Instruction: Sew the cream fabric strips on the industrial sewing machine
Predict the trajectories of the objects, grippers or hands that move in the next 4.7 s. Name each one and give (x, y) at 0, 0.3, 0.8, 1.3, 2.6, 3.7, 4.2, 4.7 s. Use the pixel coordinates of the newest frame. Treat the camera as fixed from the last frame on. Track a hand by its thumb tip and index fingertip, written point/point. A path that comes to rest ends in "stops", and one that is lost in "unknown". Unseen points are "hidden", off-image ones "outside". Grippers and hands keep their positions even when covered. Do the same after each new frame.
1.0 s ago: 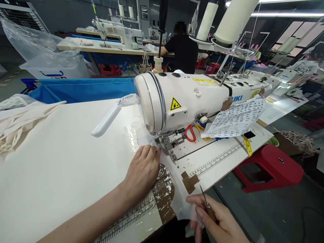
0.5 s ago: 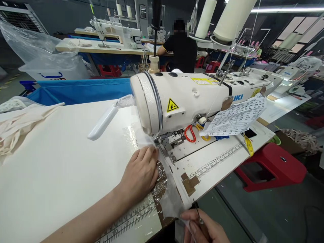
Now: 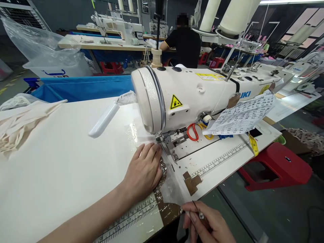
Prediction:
wooden-handled awl: (201, 215) (194, 208) (191, 213) hidden hidden hidden hidden (199, 198)
sheer cream fabric piece: (171, 186) (169, 180) (170, 178) (157, 168) (162, 159) (179, 188) (183, 190) (184, 201)
left hand: (160, 162)/(162, 148) (161, 165)/(164, 151) (159, 161)/(162, 148) (159, 146)/(159, 148) (157, 146)/(157, 146) (157, 160)/(165, 151) (156, 160)/(165, 149) (157, 157)/(164, 149)
right hand: (190, 209)/(179, 209) (185, 203)/(174, 203) (182, 209)/(168, 202) unknown

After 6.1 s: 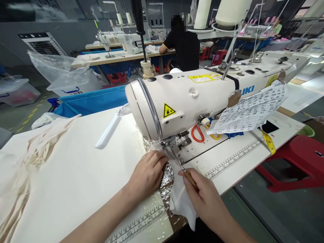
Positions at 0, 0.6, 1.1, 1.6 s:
wooden-handled awl: (185, 173) hidden hidden (167, 192)
sheer cream fabric piece: (178, 189) (169, 183) (169, 183) (162, 181)
left hand: (160, 165)/(170, 158) (162, 165)/(163, 157) (165, 157)/(164, 157) (161, 154)/(162, 156)

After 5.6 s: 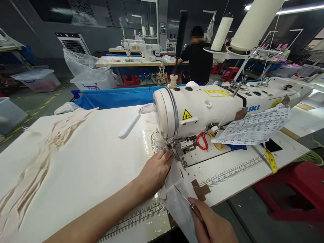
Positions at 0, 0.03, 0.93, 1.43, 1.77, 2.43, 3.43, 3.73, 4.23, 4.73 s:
wooden-handled awl: (192, 207) (192, 206) (189, 190) (185, 184) (183, 183) (181, 176) (203, 184) (203, 184) (202, 183) (181, 182)
sheer cream fabric piece: (177, 192) (178, 192) (179, 190) (179, 186) (178, 178) (171, 172) (165, 154) (164, 152) (161, 149) (157, 142)
left hand: (168, 163)/(174, 158) (169, 163)/(174, 158) (171, 167)/(174, 153) (172, 171)/(176, 157) (173, 173)/(177, 159) (161, 158)/(168, 150) (172, 175)/(176, 160) (174, 177)/(177, 161) (174, 174)/(176, 159) (170, 165)/(173, 154)
right hand: (199, 214)/(189, 198) (199, 214)/(189, 198) (196, 197)/(186, 185) (193, 191)/(182, 180) (191, 190)/(180, 180) (185, 183)/(177, 172) (202, 186)/(195, 186) (202, 187)/(194, 186) (201, 188)/(193, 182) (179, 182)/(172, 177)

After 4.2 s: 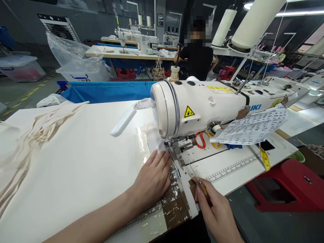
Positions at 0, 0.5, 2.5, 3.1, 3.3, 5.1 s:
wooden-handled awl: (200, 183) (179, 182) hidden (185, 220) hidden hidden
sheer cream fabric piece: (158, 147) (154, 140) (150, 129) stops
sheer cream fabric piece: hidden hidden outside (141, 204) (146, 196) (180, 189)
left hand: (171, 173)/(173, 158) (167, 164)/(170, 152) outside (114, 203)/(130, 184) (135, 187)/(127, 159) (170, 170)/(172, 157)
right hand: (199, 188)/(190, 181) (177, 182)/(169, 177) unknown

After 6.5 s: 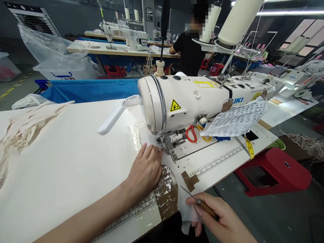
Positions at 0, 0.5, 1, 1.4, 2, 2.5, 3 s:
wooden-handled awl: (199, 202) (194, 204) (192, 204) (185, 197) (182, 201) (178, 182) hidden
sheer cream fabric piece: (175, 175) (174, 188) (171, 184) (168, 178) (167, 174) (168, 170) (167, 161)
left hand: (160, 161)/(162, 150) (157, 161)/(161, 150) (159, 158)/(161, 146) (161, 165)/(164, 152) (156, 157)/(162, 148) (155, 148)/(159, 149) (159, 147)/(159, 148)
right hand: (196, 206)/(185, 203) (188, 207)/(178, 207) (186, 204)/(177, 207) (180, 197)/(172, 200) (178, 203)/(166, 196) (178, 186)/(169, 180) (173, 164)/(167, 157)

